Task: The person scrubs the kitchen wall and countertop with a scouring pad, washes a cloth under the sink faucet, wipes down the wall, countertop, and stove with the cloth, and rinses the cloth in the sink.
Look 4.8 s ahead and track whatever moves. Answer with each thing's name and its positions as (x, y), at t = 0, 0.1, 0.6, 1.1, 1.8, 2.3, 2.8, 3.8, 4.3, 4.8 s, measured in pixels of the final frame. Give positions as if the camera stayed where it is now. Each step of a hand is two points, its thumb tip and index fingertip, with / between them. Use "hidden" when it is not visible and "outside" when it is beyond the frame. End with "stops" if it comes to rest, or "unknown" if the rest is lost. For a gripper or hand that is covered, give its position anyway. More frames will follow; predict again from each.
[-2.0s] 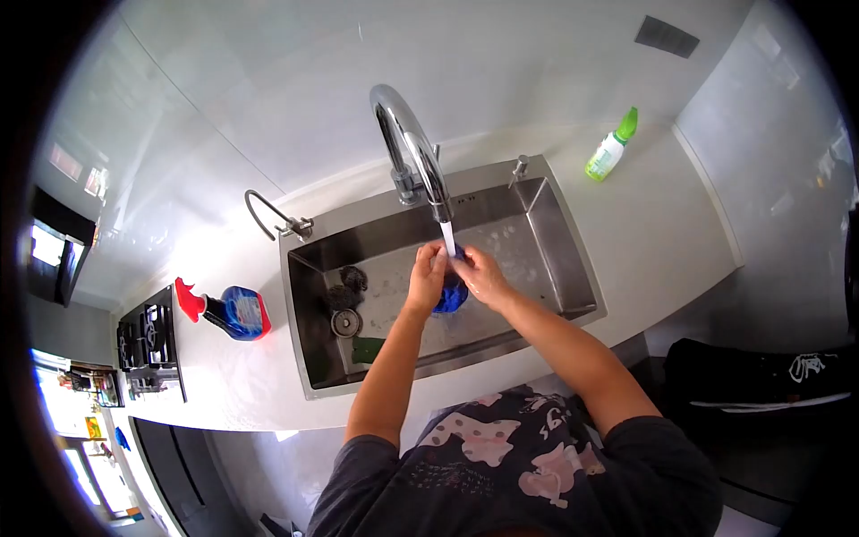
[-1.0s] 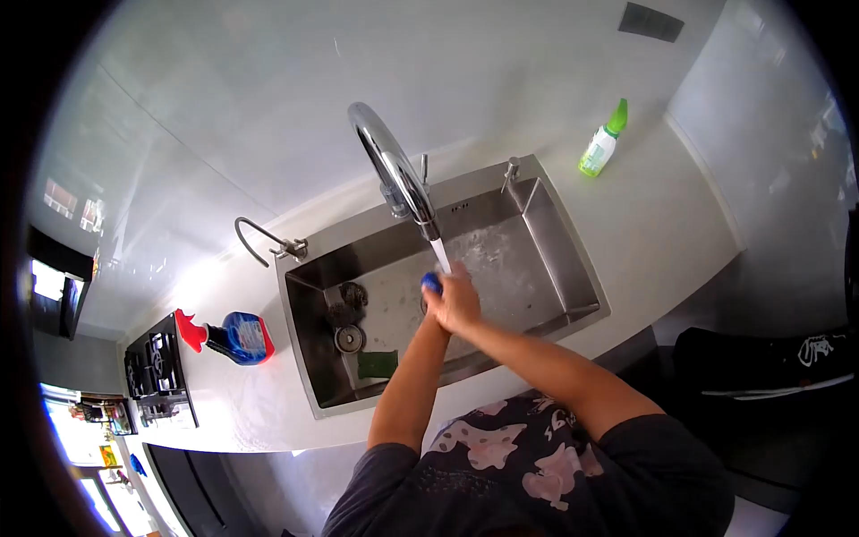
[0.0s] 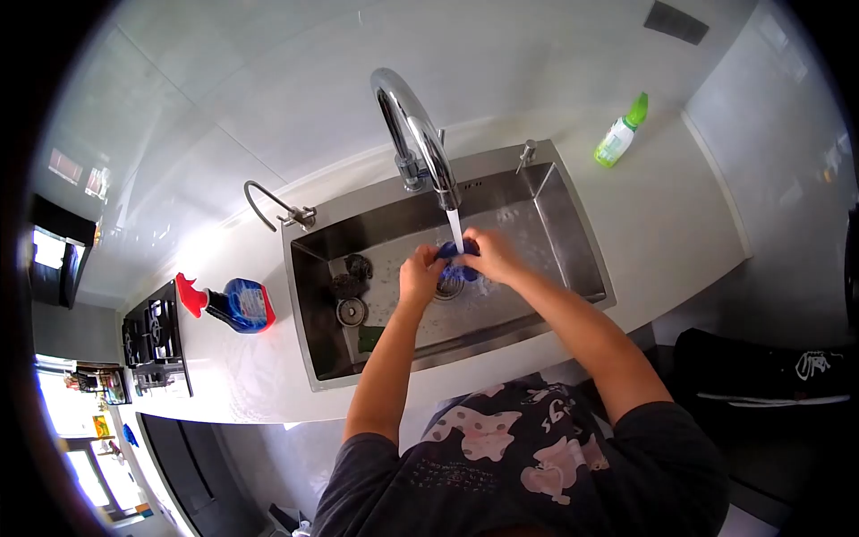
blue cloth: (456, 260) (462, 270) (462, 254) (466, 260) (458, 264) (456, 265) (457, 239) (518, 276) (545, 269) (505, 269)
left hand: (443, 264)/(439, 254) (443, 261)/(441, 250) (441, 252)/(464, 253) (452, 244)/(471, 239) (448, 285)/(444, 267) (450, 180)/(451, 169) (454, 153)/(452, 143) (498, 270)/(499, 254) (529, 270)/(556, 238) (516, 266)/(510, 255)
right hand: (458, 258)/(462, 246) (464, 261)/(467, 246) (460, 241)/(462, 239) (452, 237)/(462, 234) (468, 252)/(473, 252) (462, 235)/(458, 243) (473, 220)/(464, 229) (549, 252)/(499, 270) (538, 295)/(530, 283) (525, 262)/(513, 240)

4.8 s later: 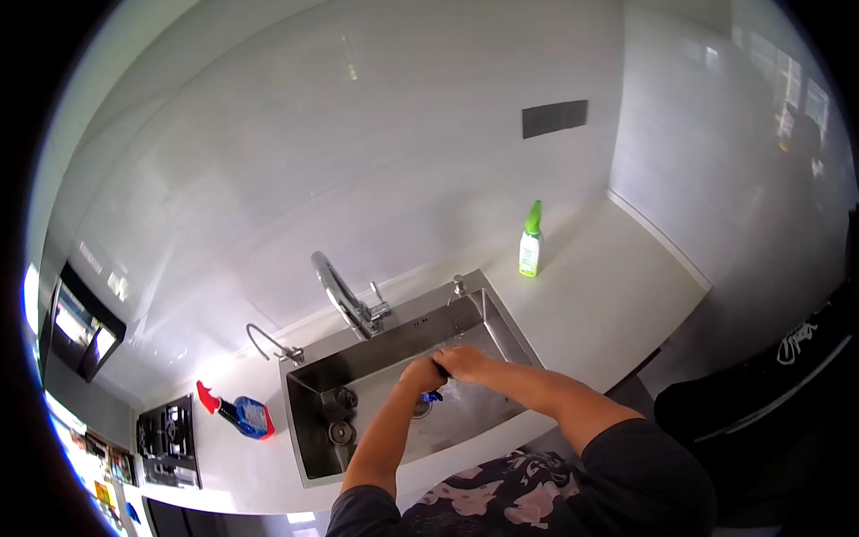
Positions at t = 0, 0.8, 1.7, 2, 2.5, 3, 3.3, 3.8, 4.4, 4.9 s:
blue cloth: (435, 380) (452, 360) (437, 362) (429, 382) (414, 397) (459, 373) (520, 306) (675, 247) (732, 265) hidden
left hand: (442, 376)/(439, 369) (439, 360)/(458, 342) (439, 369)/(438, 351) (438, 385)/(427, 369) (426, 400)/(416, 386) (451, 381)/(445, 358) (488, 292)/(489, 294) (674, 239)/(678, 226) (721, 258)/(731, 249) (678, 267)/(681, 261)
right hand: (449, 372)/(437, 357) (444, 379)/(449, 377) (440, 369)/(437, 352) (433, 384)/(430, 374) (421, 390)/(417, 384) (475, 377)/(478, 370) (552, 316)/(549, 329) (651, 262)/(649, 256) (720, 271)/(719, 273) unknown

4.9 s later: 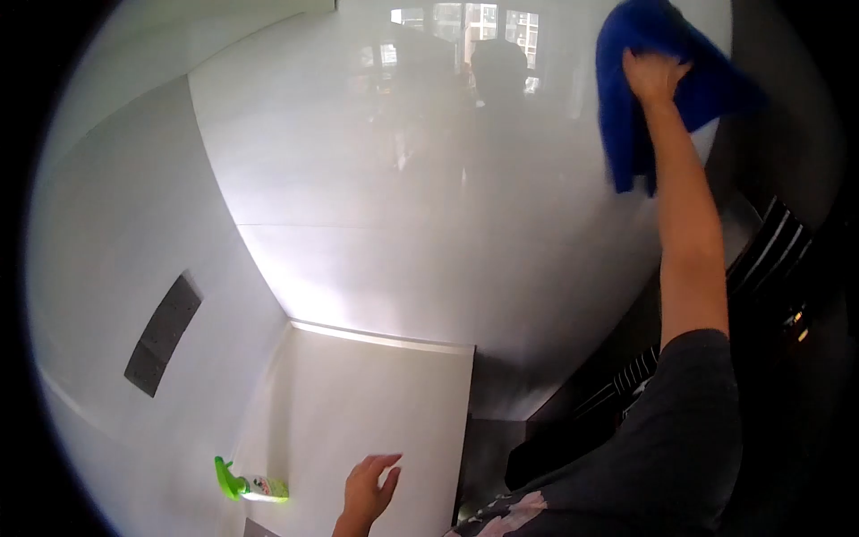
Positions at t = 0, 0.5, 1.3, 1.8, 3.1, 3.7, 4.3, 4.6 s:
blue cloth: (658, 81) (490, 303) (413, 154) (364, 281) hidden (393, 345) (503, 234) (446, 328)
left hand: (399, 470)/(399, 458) (388, 457)/(391, 451) (366, 499)/(366, 491) (373, 494)/(371, 488) unknown
right hand: (627, 58)/(643, 53) (474, 282)/(465, 266) (415, 140)/(414, 119) (340, 265)/(326, 242) unknown

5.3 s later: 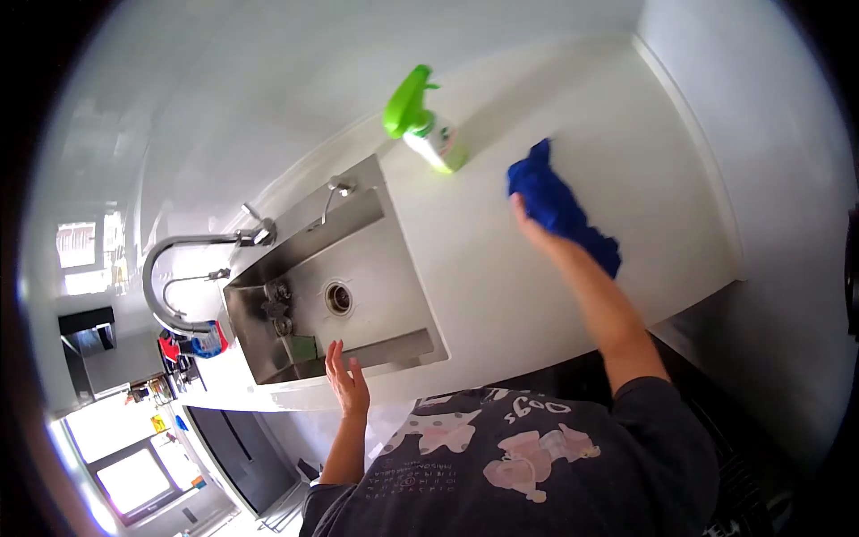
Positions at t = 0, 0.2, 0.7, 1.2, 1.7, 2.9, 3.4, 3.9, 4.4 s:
blue cloth: (557, 208) (472, 276) (445, 373) (303, 409) (256, 399) (221, 423) (219, 401) (184, 395) (188, 395)
left hand: (354, 359)/(340, 341) (330, 375)/(320, 359) (273, 426)/(267, 418) (293, 475)/(288, 471) (280, 492)/(277, 488) (281, 488)/(278, 486) (267, 500)/(266, 498) (253, 489)/(253, 488) (225, 469)/(224, 466)
right hand: (523, 201)/(536, 175) (433, 278)/(432, 254) (436, 388)/(434, 372) (306, 421)/(301, 417) (255, 410)/(255, 402) (210, 416)/(209, 411) (221, 404)/(218, 401) (185, 400)/(182, 396) (189, 398)/(186, 395)

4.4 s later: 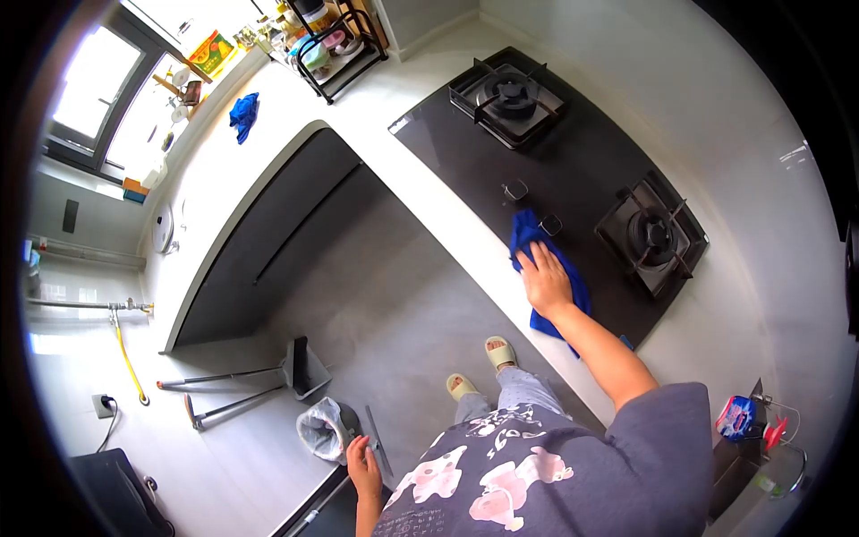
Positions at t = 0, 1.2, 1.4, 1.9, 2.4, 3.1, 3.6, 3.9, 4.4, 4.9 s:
blue cloth: (546, 275) (496, 229) (575, 320) (662, 457) (702, 486) (659, 395) (564, 185) (605, 124) (616, 123) outside
left hand: (370, 452)/(369, 441) (389, 478)/(386, 469) (386, 485)/(385, 478) (432, 483)/(437, 477) (508, 497)/(512, 492) (370, 434)/(372, 426) (362, 387)/(362, 377) (355, 350)/(356, 337) (357, 242)/(363, 238) unknown
right hand: (521, 267)/(515, 246) (477, 224)/(469, 204) (559, 308)/(558, 289) (655, 463)/(664, 450) (715, 474)/(724, 464) (661, 400)/(673, 385) (558, 199)/(572, 177) (597, 132)/(616, 122) (630, 131)/(638, 118) outside

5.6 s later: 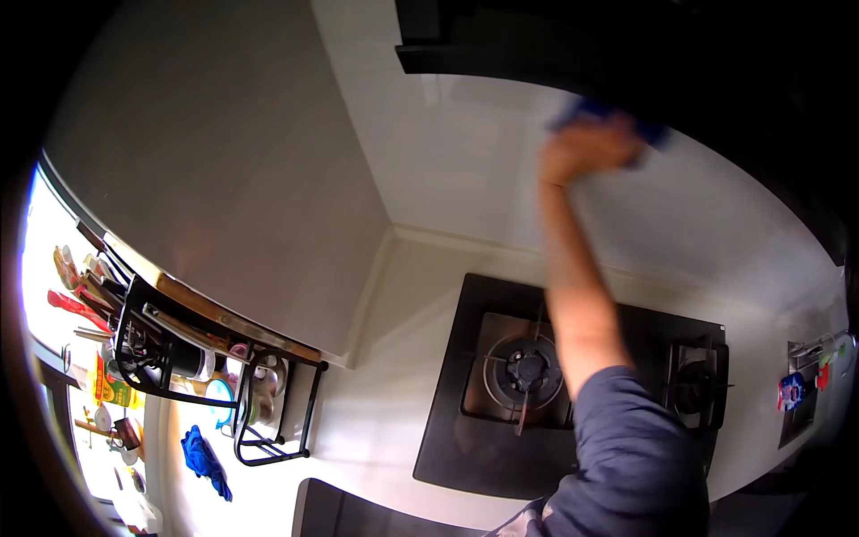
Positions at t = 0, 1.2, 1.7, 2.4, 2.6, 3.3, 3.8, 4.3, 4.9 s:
blue cloth: (611, 130) (703, 261) (689, 314) (721, 433) (717, 484) (795, 444) (810, 436) (827, 404) (826, 391)
chrome faucet lever: hidden hidden hidden hidden hidden (820, 341) (820, 341) (820, 343) (840, 353)
right hand: (580, 120)/(617, 120) (707, 275)/(702, 270) (701, 316)/(689, 307) (718, 447)/(720, 438) (717, 492)/(717, 487) (790, 455)/(795, 445) (811, 438)/(814, 433) (830, 400)/(828, 399) (834, 376)/(832, 374)

